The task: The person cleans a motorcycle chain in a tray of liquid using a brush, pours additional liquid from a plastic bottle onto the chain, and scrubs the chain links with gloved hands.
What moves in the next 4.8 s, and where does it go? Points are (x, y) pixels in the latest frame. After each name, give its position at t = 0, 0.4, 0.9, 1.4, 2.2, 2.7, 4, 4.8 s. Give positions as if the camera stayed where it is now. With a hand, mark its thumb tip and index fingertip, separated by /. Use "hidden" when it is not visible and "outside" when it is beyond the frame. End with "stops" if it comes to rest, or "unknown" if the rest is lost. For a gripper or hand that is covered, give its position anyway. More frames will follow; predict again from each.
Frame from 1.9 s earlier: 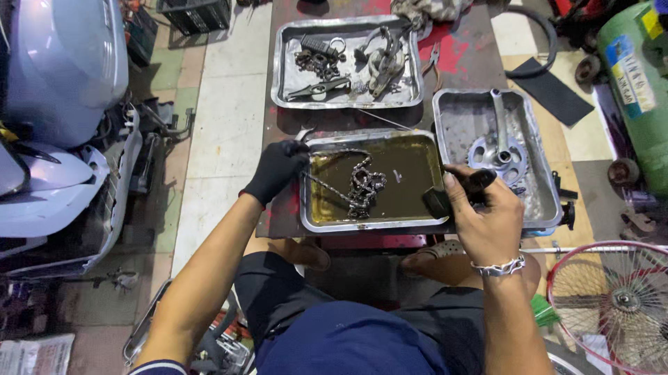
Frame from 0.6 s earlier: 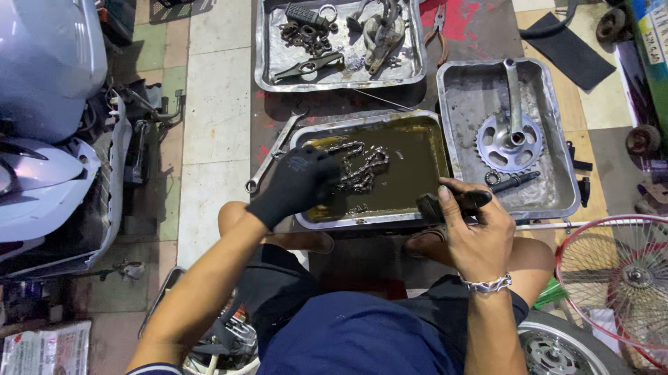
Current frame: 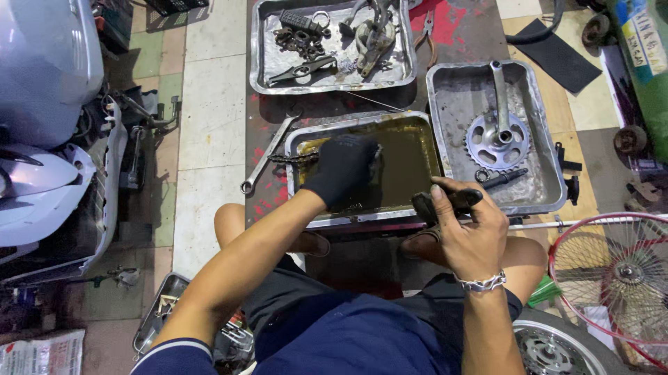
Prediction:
metal roller chain: (367, 164) (356, 177) (355, 180) (327, 181) (372, 173) (371, 171) (370, 175) (378, 182)
black-handled paintbrush: (444, 203) (445, 191) (464, 180) (472, 177) stops
left hand: (375, 158)/(374, 149) (341, 173)/(341, 167) (335, 163)/(348, 154) (310, 191)/(311, 183) (364, 178)/(357, 173) (360, 177)/(350, 177) (352, 138)/(350, 137) (388, 155)/(385, 148)
right hand: (437, 188)/(442, 181) (439, 187)/(445, 178) (466, 204)/(458, 173) (345, 188)/(339, 175) (393, 167)/(390, 149) (399, 166)/(394, 148) (414, 166)/(422, 154) (420, 171)/(430, 161)

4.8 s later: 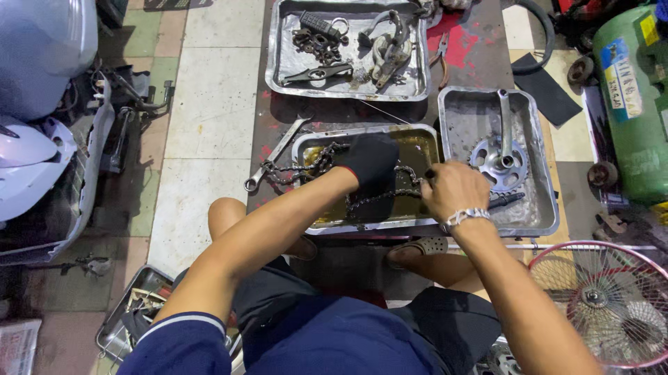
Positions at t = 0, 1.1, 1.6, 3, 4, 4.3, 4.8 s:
metal roller chain: (380, 190) (370, 189) (375, 172) (382, 178) (378, 174) (382, 179) (375, 179)
left hand: (391, 164)/(388, 157) (386, 167)/(386, 159) (387, 152)/(385, 146) (401, 165)/(401, 158) (400, 161)/(393, 156) (388, 163)/(385, 155) (393, 172)/(391, 162)
right hand: (423, 183)/(433, 174) (423, 213)/(428, 206) (423, 213)/(427, 206) (417, 211)/(424, 203) stops

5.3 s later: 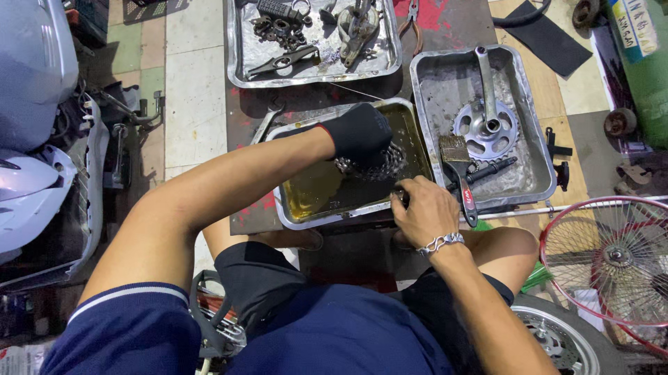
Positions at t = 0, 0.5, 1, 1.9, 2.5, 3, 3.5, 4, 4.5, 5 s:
metal roller chain: (374, 162) (376, 157) (372, 160) (370, 159) (369, 156) (384, 164) (385, 162) (373, 179) (368, 155) (350, 166)
left hand: (377, 149)/(371, 142) (353, 173)/(344, 159) (342, 183)/(336, 168) (319, 176)/(316, 172) (389, 112)/(380, 106) (412, 155)/(419, 150) (361, 174)/(371, 163) (383, 171)/(381, 164) (382, 175)/(377, 167) (353, 192)/(348, 185)
right hand: (394, 195)/(400, 186) (387, 196)/(393, 186) (379, 198)/(384, 190) (381, 201)/(385, 193) (382, 207)/(387, 199) (377, 213)/(382, 205) (373, 217)/(377, 208) stops

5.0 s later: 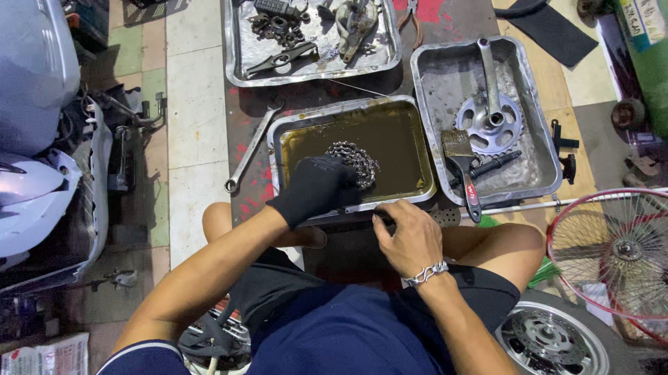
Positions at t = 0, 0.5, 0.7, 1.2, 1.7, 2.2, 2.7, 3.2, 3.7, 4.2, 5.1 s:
metal roller chain: (353, 166) (357, 172) (361, 182) (351, 174) (341, 173) (360, 172) (378, 168) (368, 165) (368, 168) (362, 170) (351, 164)
black-handled paintbrush: (462, 171) (462, 171) (462, 171) (462, 171) (462, 171) (462, 171) (462, 171) (462, 171) (462, 171) (464, 172) (488, 151)
left hand: (356, 192)/(351, 185) (361, 177)/(361, 173) (365, 173)/(358, 172) (330, 139)/(329, 136) (323, 196)/(314, 194) (335, 164)/(342, 152) (360, 167)/(363, 162) (356, 197)/(366, 174) (354, 193)/(363, 173) (348, 193)/(351, 174) (347, 205)/(351, 184)
right hand: (376, 218)/(380, 208) (373, 220)/(377, 210) (375, 220)/(381, 212) (380, 223)/(384, 214) (381, 222)/(385, 212) (380, 224)/(384, 217) (409, 244)/(414, 238) (391, 241)/(394, 235) (388, 240)/(395, 234) (459, 217)/(488, 201) (482, 145)/(492, 139)

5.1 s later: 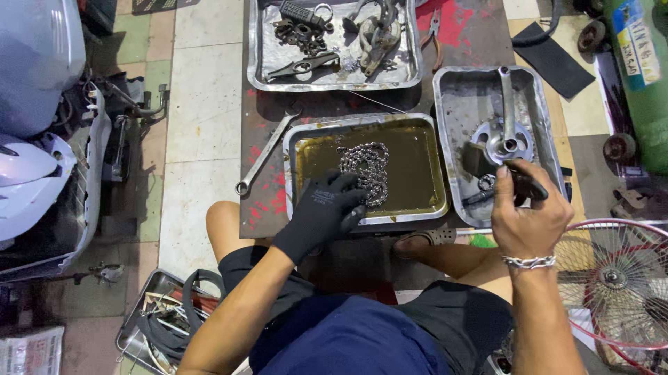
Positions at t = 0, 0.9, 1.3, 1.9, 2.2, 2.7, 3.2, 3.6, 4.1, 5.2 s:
metal roller chain: (365, 173) (366, 170) (366, 170) (366, 169) (368, 167) (368, 172) (366, 170) (370, 177) (373, 179) (388, 182)
black-handled paintbrush: (503, 173) (445, 165) (404, 179) (412, 156) (424, 144) (400, 152) (403, 179) (418, 186) (411, 190) (461, 178)
left hand: (359, 212)/(364, 192) (355, 207)/(355, 190) (355, 206)/(354, 191) (357, 207)/(353, 197) (356, 206)/(353, 196) (359, 208)/(355, 194) (360, 205)/(357, 189) (366, 205)/(358, 193) (361, 203)/(361, 186) (383, 185)/(399, 163)
right hand: (502, 167)/(511, 162) (429, 156)/(434, 157) (399, 169)/(403, 170) (403, 145)/(407, 148) (414, 133)/(418, 134) (395, 142)/(401, 143) (394, 168)/(400, 166) (413, 172)/(417, 172) (404, 180)/(409, 177) (453, 175)/(459, 167)

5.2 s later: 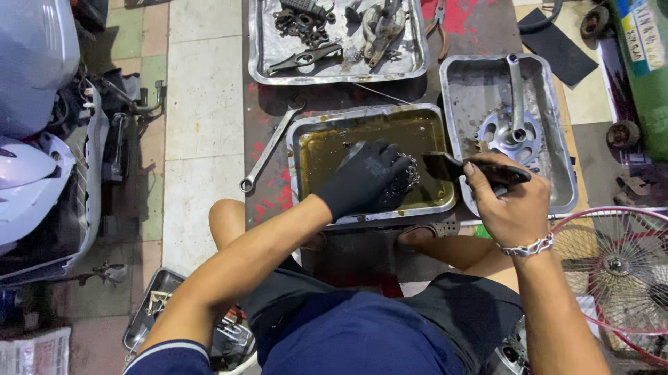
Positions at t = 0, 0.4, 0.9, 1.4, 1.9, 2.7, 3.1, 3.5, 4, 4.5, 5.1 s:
metal roller chain: (397, 175) (401, 168) (404, 168) (379, 174) (405, 179) (383, 169) (396, 162) (395, 167) (391, 166) (388, 167) (384, 167)
black-handled paintbrush: (472, 170) (495, 175) (501, 177) (503, 178) (499, 175) (462, 183) (433, 196) (427, 194) (454, 186) (434, 185) (438, 187)
left hand: (391, 179)/(407, 156) (399, 185)/(402, 148) (396, 166)/(413, 134) (395, 149)/(393, 141) (406, 182)/(407, 168) (361, 136)/(370, 130) (396, 124)/(408, 112) (417, 133)/(425, 117) (362, 155)/(361, 151) (367, 163)/(367, 156) (361, 154)/(358, 151)
right hand: (466, 167)/(471, 159) (493, 169)/(500, 161) (502, 173)/(507, 164) (504, 174)/(509, 167) (498, 171)/(503, 163) (458, 182)/(463, 175) (432, 195)/(435, 186) (423, 192)/(426, 185) (452, 183)/(456, 178) (432, 183)/(440, 175) (434, 183)/(440, 176)

